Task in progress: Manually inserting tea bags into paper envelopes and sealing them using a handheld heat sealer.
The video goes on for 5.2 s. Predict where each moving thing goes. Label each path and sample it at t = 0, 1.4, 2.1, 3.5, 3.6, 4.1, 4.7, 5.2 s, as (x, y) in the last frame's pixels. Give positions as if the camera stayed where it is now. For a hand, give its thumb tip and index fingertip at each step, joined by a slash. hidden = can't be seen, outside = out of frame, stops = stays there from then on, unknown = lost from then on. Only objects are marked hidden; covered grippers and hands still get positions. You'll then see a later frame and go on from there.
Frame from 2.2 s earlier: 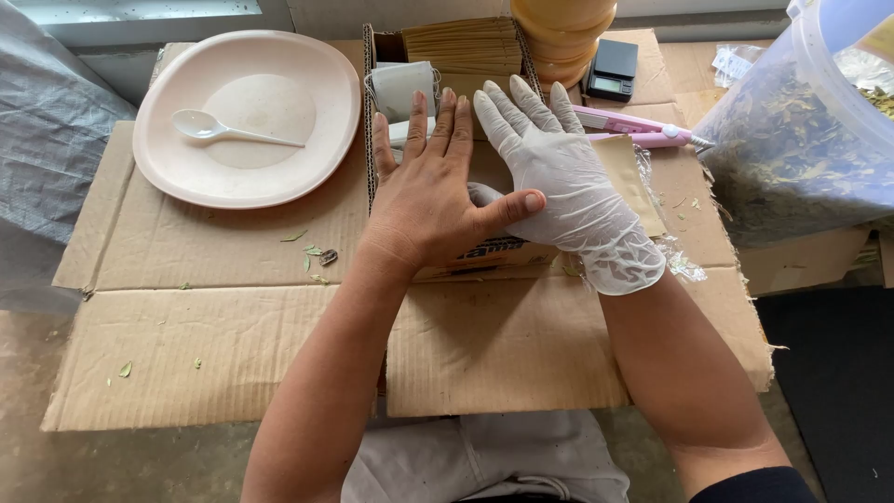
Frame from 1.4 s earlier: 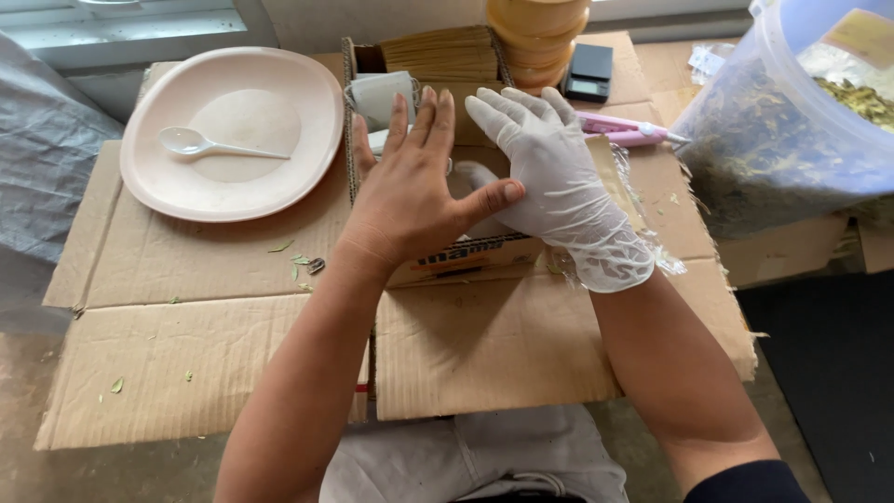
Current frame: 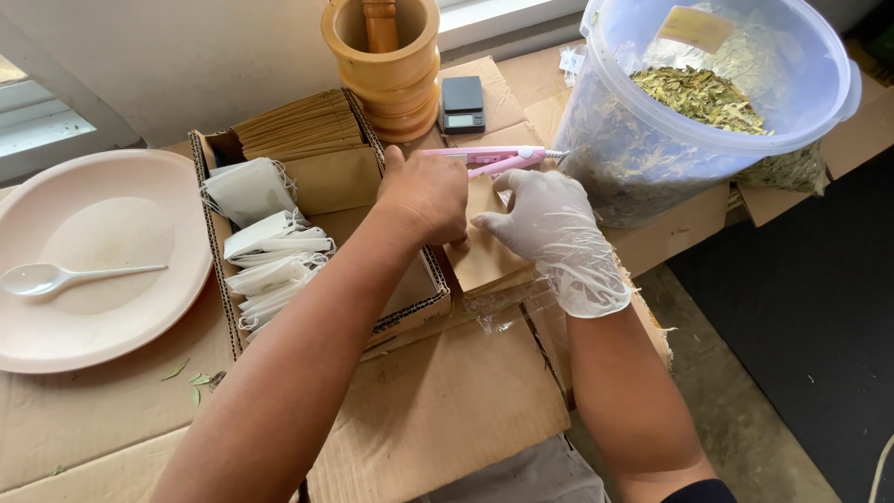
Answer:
brown paper envelope: (483, 235) (462, 159) (361, 209) (325, 185) (328, 183) (308, 155) stops
left hand: (465, 237)/(452, 199) (449, 139)/(437, 121) (363, 215)/(296, 138) (329, 215)/(326, 177) (324, 215)/(331, 185) (301, 221)/(306, 234) (237, 217)/(218, 196) (245, 226)/(265, 217)
right hand: (483, 220)/(494, 191) (487, 170)/(506, 127) (426, 182)/(433, 138) (336, 147)/(309, 133) (330, 143)/(306, 131) (330, 150)/(296, 112) (290, 241)/(256, 210) (300, 215)/(256, 210)

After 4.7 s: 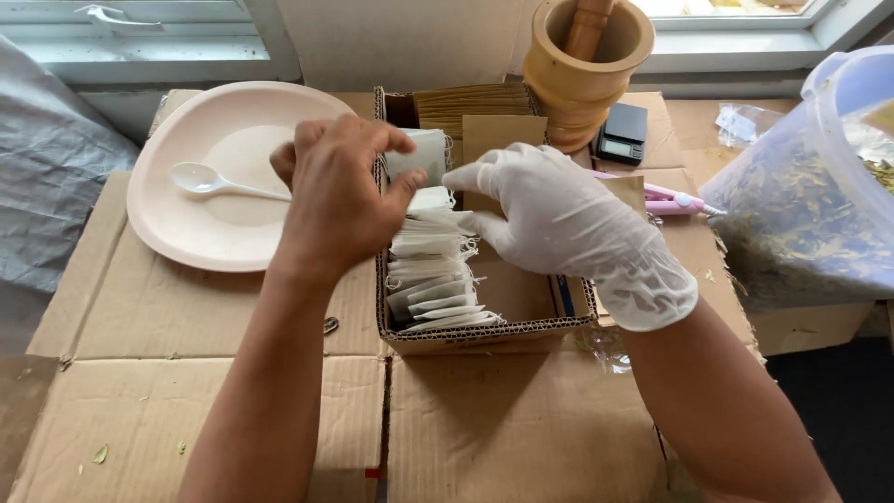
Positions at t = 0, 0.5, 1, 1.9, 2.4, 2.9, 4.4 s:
white tea bag: hidden hidden (429, 166) (455, 170) (513, 178) (523, 199) (518, 226)
left hand: (421, 178)/(409, 153) (421, 189)/(431, 186) (416, 194)/(421, 197) (453, 167)/(462, 155) (498, 194)/(502, 152) (500, 197)/(494, 189) (494, 217)/(494, 215)
right hand: (467, 218)/(439, 177) (477, 195)/(434, 177) (479, 197)/(439, 173) (466, 156)/(461, 161) (540, 165)/(530, 173) (544, 184)/(540, 187) (526, 205)/(525, 189)

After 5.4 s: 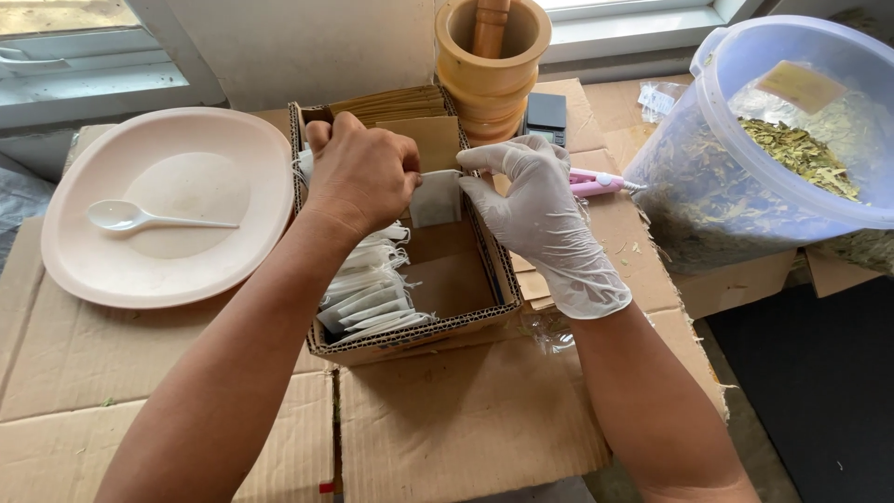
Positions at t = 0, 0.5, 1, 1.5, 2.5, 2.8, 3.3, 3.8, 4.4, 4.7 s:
pink handheld heat sealer: (584, 180) (584, 180) (584, 180) (583, 178) (588, 151) (582, 183) (587, 168) (569, 143) (488, 172) (464, 156)
left hand: (414, 176)/(414, 185) (466, 150)/(453, 147) (565, 175)/(562, 163) (587, 186)/(576, 186) (586, 168)/(563, 114) (576, 215)/(562, 167) (575, 205)/(557, 146) (555, 182)/(544, 120) (482, 211)/(460, 144) (447, 222)/(440, 114)
right hand: (460, 184)/(455, 162) (500, 165)/(483, 152) (605, 188)/(580, 156) (586, 182)/(571, 179) (612, 169)/(605, 152) (608, 192)/(597, 178) (629, 184)/(613, 169) (603, 160)/(598, 133) (495, 209)/(487, 142) (487, 180)/(465, 125)

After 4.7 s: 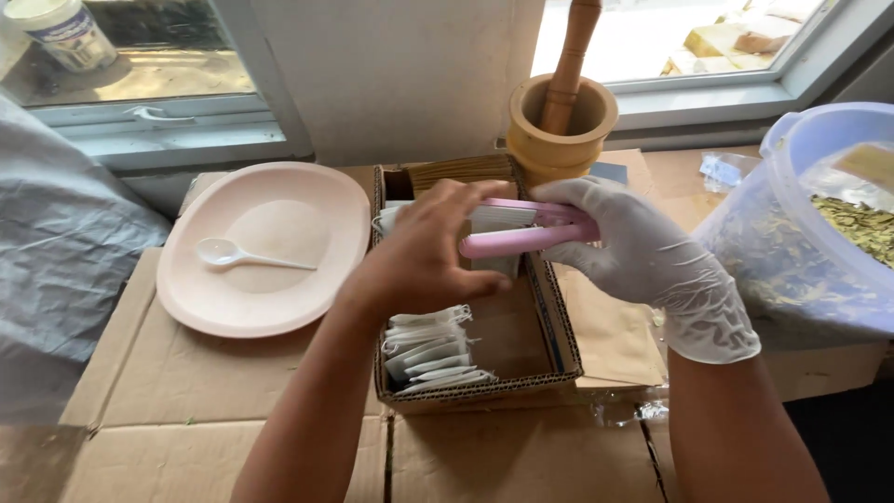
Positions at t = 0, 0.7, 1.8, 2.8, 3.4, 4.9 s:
white tea bag: (497, 261) (497, 261) (497, 261) (497, 261) (475, 210) (486, 235)
pink handheld heat sealer: (528, 228) (538, 199) (541, 211) (557, 205) (555, 201) (531, 210)
left hand: (509, 289)/(509, 190) (482, 267)/(484, 247) (481, 276)/(474, 258) (472, 217)/(497, 159) (449, 192)/(446, 197) (467, 237)/(450, 180)
right hand: (549, 252)/(530, 200) (532, 234)/(536, 174) (537, 240)/(541, 187) (548, 237)/(557, 184) (550, 232)/(558, 177) (525, 234)/(529, 192)

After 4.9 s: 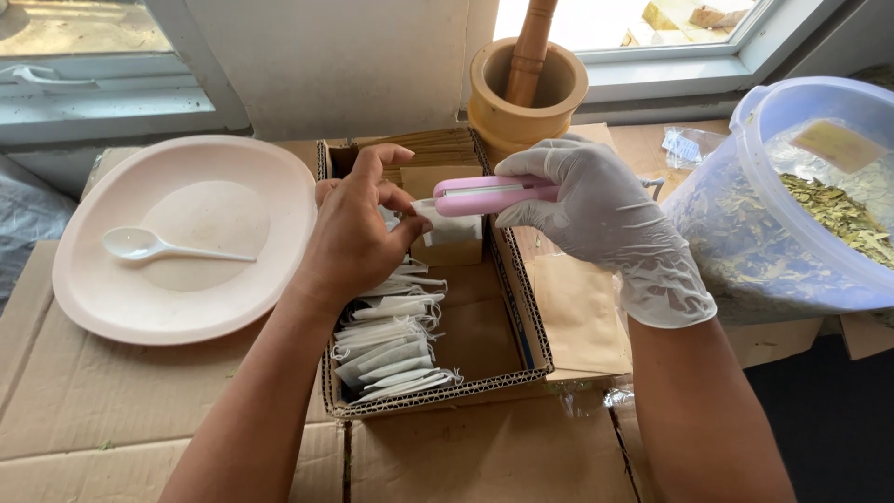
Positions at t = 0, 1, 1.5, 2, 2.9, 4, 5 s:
pink handheld heat sealer: (499, 194) (469, 189) (466, 189) (473, 186) (469, 187) stops
left hand: (428, 224)/(406, 159) (433, 235)/(417, 173) (441, 226)/(421, 186) (443, 224)/(426, 186) (438, 215)/(430, 181) (432, 208)/(418, 176) (429, 208)/(427, 178)
right hand: (492, 221)/(496, 174) (470, 208)/(470, 173) (473, 208)/(473, 171) (478, 202)/(474, 157) (478, 202)/(472, 159) stops

